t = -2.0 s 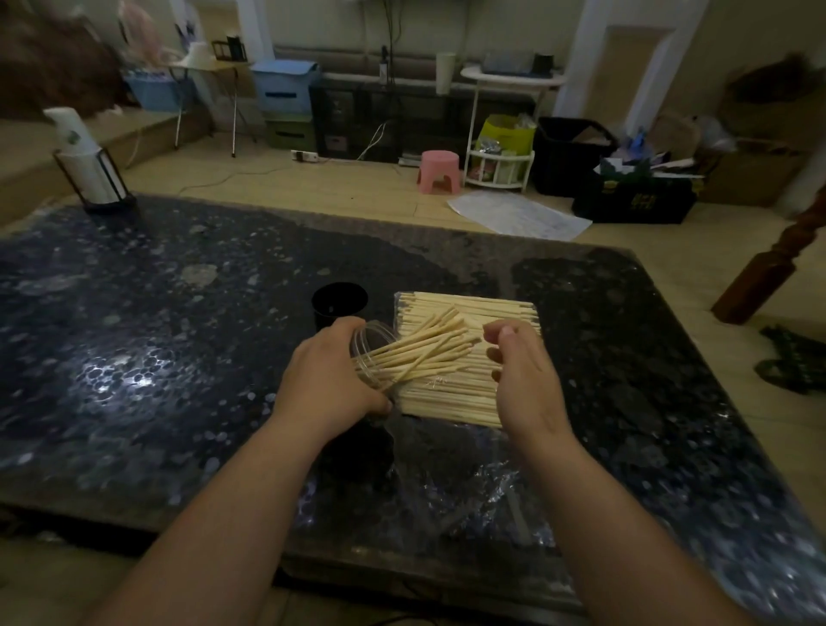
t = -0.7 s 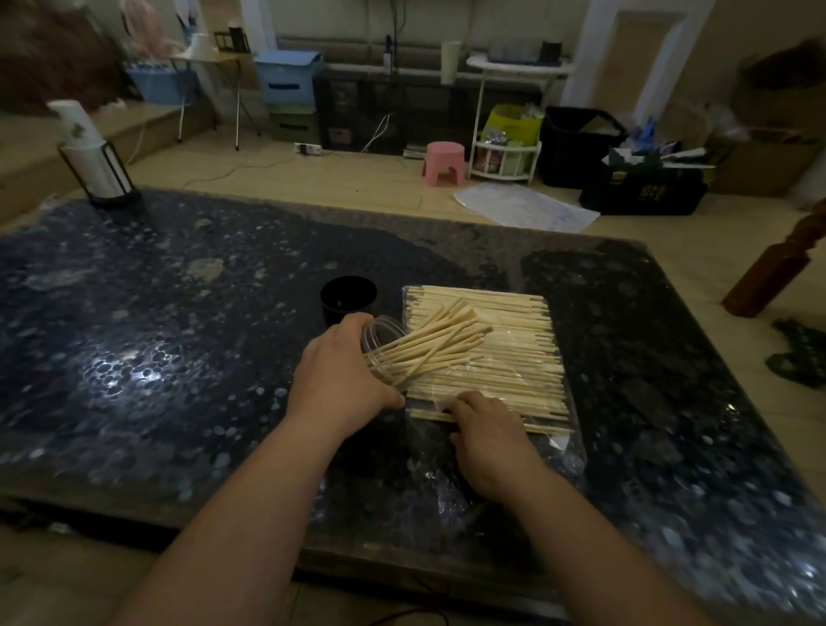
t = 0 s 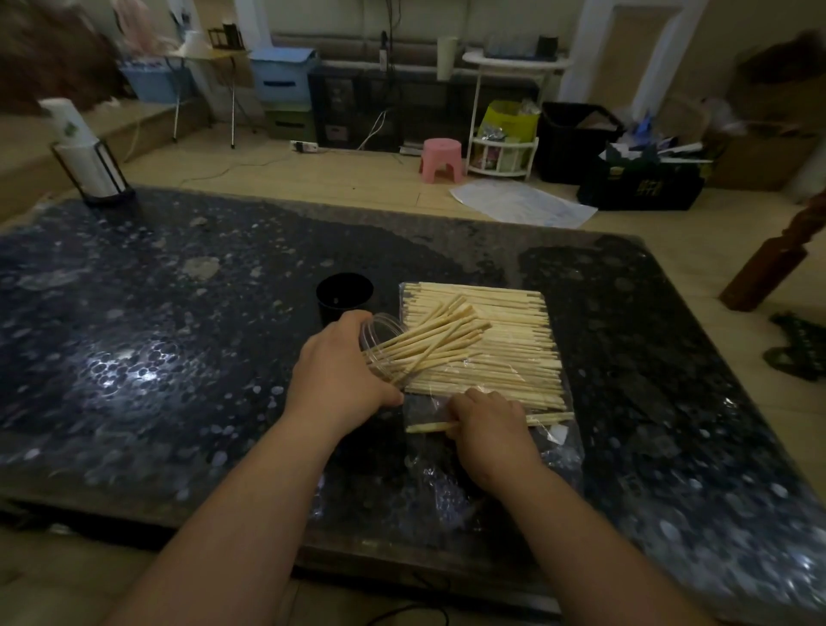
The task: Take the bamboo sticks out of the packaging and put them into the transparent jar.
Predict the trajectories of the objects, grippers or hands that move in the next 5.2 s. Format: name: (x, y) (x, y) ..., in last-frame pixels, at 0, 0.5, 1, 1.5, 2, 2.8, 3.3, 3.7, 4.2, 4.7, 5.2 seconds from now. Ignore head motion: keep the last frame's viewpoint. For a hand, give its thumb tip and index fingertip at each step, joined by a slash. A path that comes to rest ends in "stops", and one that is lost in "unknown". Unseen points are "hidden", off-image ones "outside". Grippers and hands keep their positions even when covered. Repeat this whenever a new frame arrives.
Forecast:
small bunch of bamboo sticks: (489, 422) (491, 433) (492, 438) (517, 424) (509, 355) (478, 348) (427, 354) hidden hidden hidden hidden
left hand: (402, 397)/(372, 314) (402, 397)/(366, 310) (401, 398)/(368, 311) (399, 395)/(361, 308) (403, 400)/(371, 314) (404, 408)/(388, 321) (404, 407)/(386, 319) (400, 399)/(371, 311) (401, 391)/(356, 305) (394, 390)/(350, 307) (392, 390)/(348, 309)
right hand: (447, 418)/(445, 408) (455, 427)/(451, 410) (445, 427)/(446, 408) (441, 413)/(457, 407) (490, 326)/(498, 342) (453, 328)/(478, 328) (494, 311)/(467, 302) (515, 322)/(504, 324) (460, 394)/(459, 408) (442, 426)/(435, 387) (450, 412)/(438, 395)

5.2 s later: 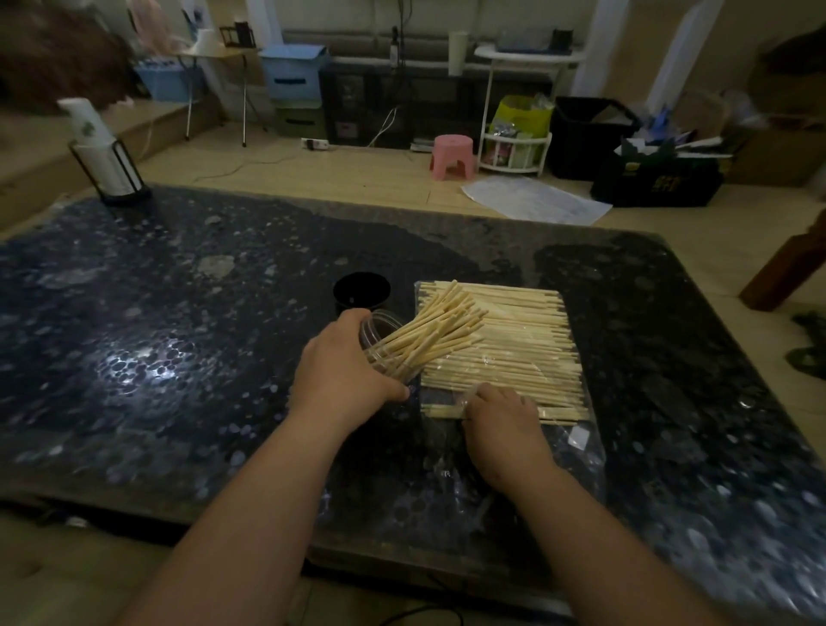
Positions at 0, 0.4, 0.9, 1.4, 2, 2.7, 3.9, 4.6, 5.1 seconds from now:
transparent jar: (377, 355) (383, 353) (387, 353) (388, 355) (395, 363) (399, 369) (393, 363) (383, 359) (378, 354)
small bunch of bamboo sticks: (503, 413) (508, 429) (509, 430) (545, 393) (543, 334) (502, 350) hidden hidden hidden
left hand: (411, 392)/(366, 309) (414, 392)/(371, 306) (419, 391)/(375, 304) (420, 396)/(378, 307) (421, 405)/(391, 315) (425, 412)/(404, 326) (417, 406)/(392, 319) (415, 396)/(373, 309) (411, 388)/(367, 306)
right hand: (468, 414)/(455, 396) (455, 425)/(451, 404) (470, 421)/(462, 400) (475, 382)/(500, 397) (529, 313)/(515, 306) (486, 325)/(497, 337) (516, 328)/(505, 344) (470, 416)/(450, 421) (466, 431)/(456, 393)

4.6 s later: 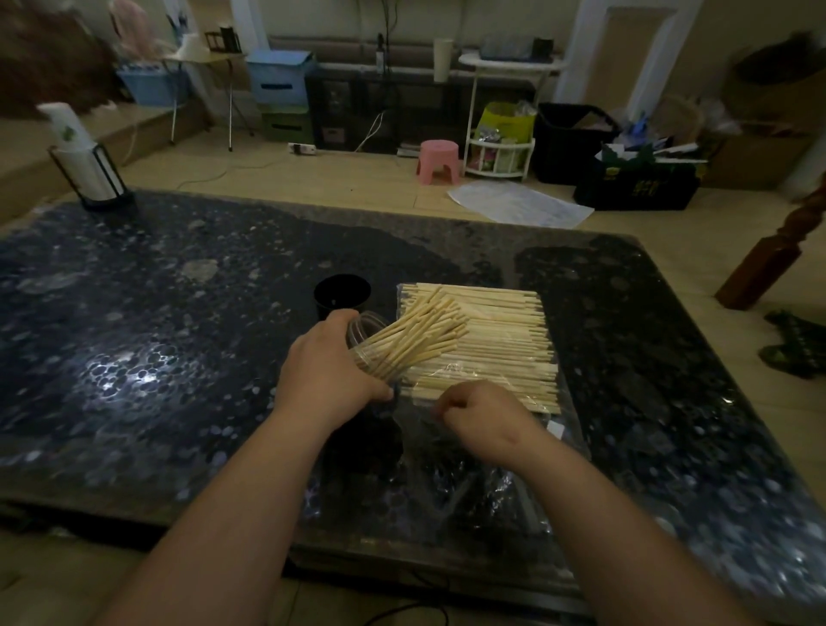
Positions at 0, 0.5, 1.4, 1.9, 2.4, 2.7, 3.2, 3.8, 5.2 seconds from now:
small bunch of bamboo sticks: hidden hidden (483, 413) (482, 411) (481, 419) (486, 432) (492, 443) (513, 404) (481, 335)
left hand: (393, 394)/(353, 309) (389, 386)/(347, 307) (392, 390)/(350, 311) (391, 390)/(351, 311) (394, 389)/(352, 307) (394, 390)/(352, 308) (397, 391)/(355, 308) (398, 387)/(347, 295) (396, 409)/(370, 317)
right hand: (447, 412)/(428, 417) (445, 428)/(436, 391) (443, 413)/(441, 389) (441, 411)/(438, 385) (437, 415)/(441, 394) (442, 415)/(442, 410) (454, 436)/(453, 412) (438, 391)/(460, 398) (486, 304)/(470, 324)

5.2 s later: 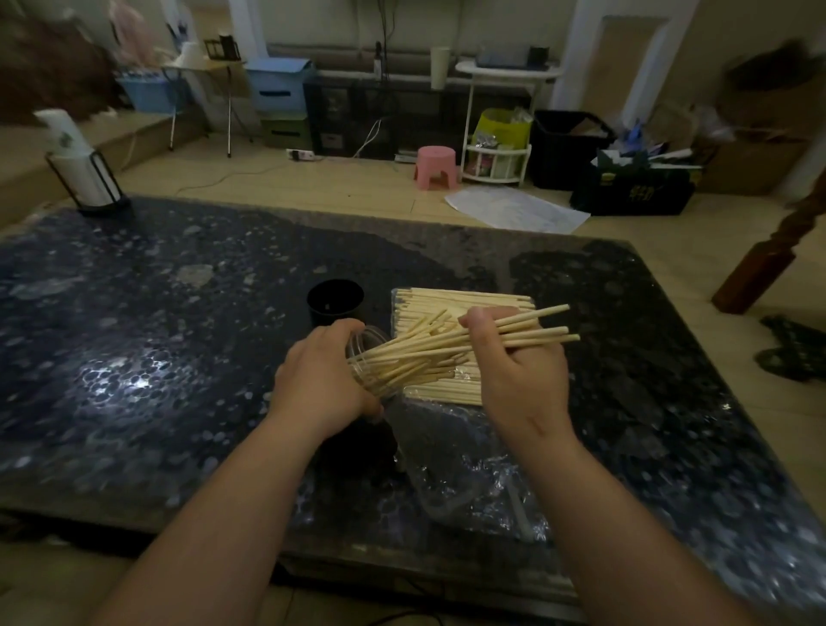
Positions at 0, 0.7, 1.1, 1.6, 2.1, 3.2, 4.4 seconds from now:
small bunch of bamboo sticks: (470, 339) (423, 358) (409, 361) hidden hidden hidden hidden
small bunch of bamboo sticks: hidden hidden hidden hidden hidden (475, 417) (491, 427)
left hand: (387, 414)/(362, 322) (387, 412)/(366, 322) (390, 414)/(370, 325) (385, 399)/(351, 313) (385, 394)/(345, 309) stops
right hand: (475, 308)/(459, 329) (449, 326)/(460, 330) (462, 322)/(449, 315) (463, 372)/(454, 383) (437, 434)/(423, 405) (436, 414)/(440, 406) (432, 423)/(437, 404)

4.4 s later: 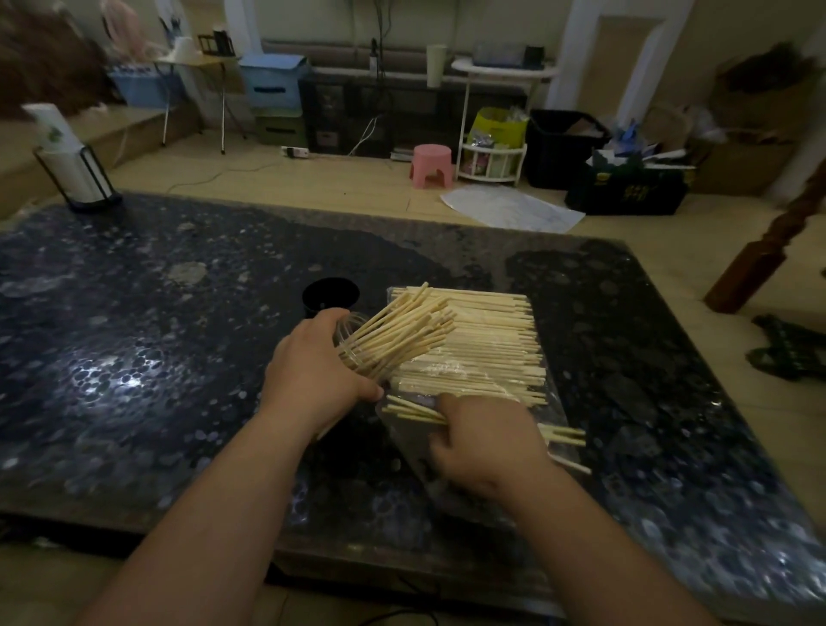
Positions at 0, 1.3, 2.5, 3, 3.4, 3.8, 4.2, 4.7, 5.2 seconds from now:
small bunch of bamboo sticks: (487, 426) (478, 334) hidden hidden hidden hidden hidden hidden hidden
small bunch of bamboo sticks: hidden hidden hidden hidden (467, 403) (468, 408) (475, 420) (479, 430) (489, 427)
left hand: (384, 392)/(345, 308) (380, 415)/(370, 325) (377, 397)/(349, 315) (376, 390)/(342, 309) stops
right hand: (428, 423)/(433, 403) (472, 306)/(462, 328) (446, 393)/(445, 408) (438, 426)/(431, 381) (433, 415)/(430, 377) (437, 417)/(433, 380) (437, 413)/(430, 403) (441, 426)/(435, 412) (432, 408)/(437, 402)

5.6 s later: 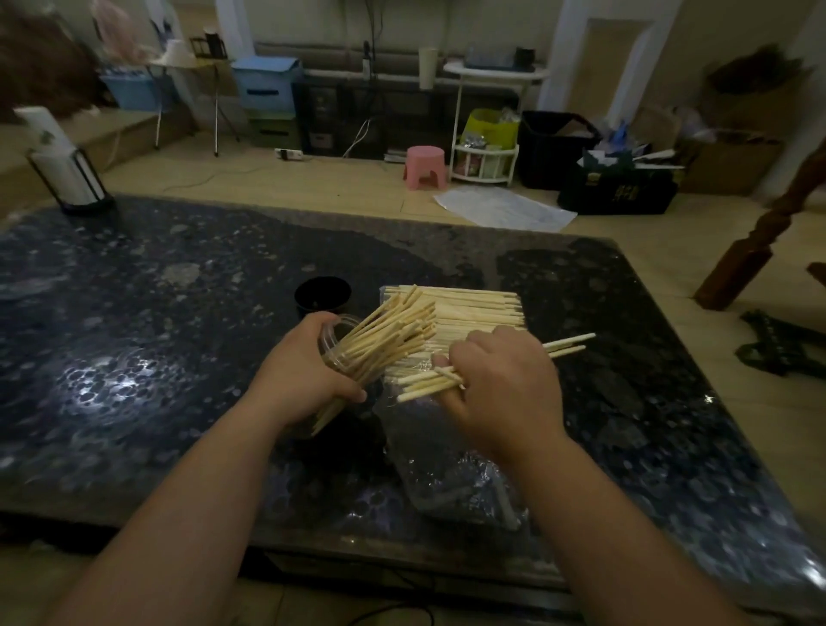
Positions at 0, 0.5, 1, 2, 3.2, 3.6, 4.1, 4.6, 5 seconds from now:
small bunch of bamboo sticks: (493, 367) (481, 328) (447, 343) hidden hidden hidden hidden hidden hidden
left hand: (365, 398)/(337, 316) (365, 405)/(353, 325) (367, 412)/(364, 331) (367, 412)/(363, 329) (369, 383)/(335, 310) stops
right hand: (439, 351)/(460, 377) (465, 312)/(460, 312) (441, 312)/(432, 334) (450, 322)/(444, 314) (422, 412)/(424, 366) (422, 406)/(427, 376) (430, 404)/(434, 392) stops

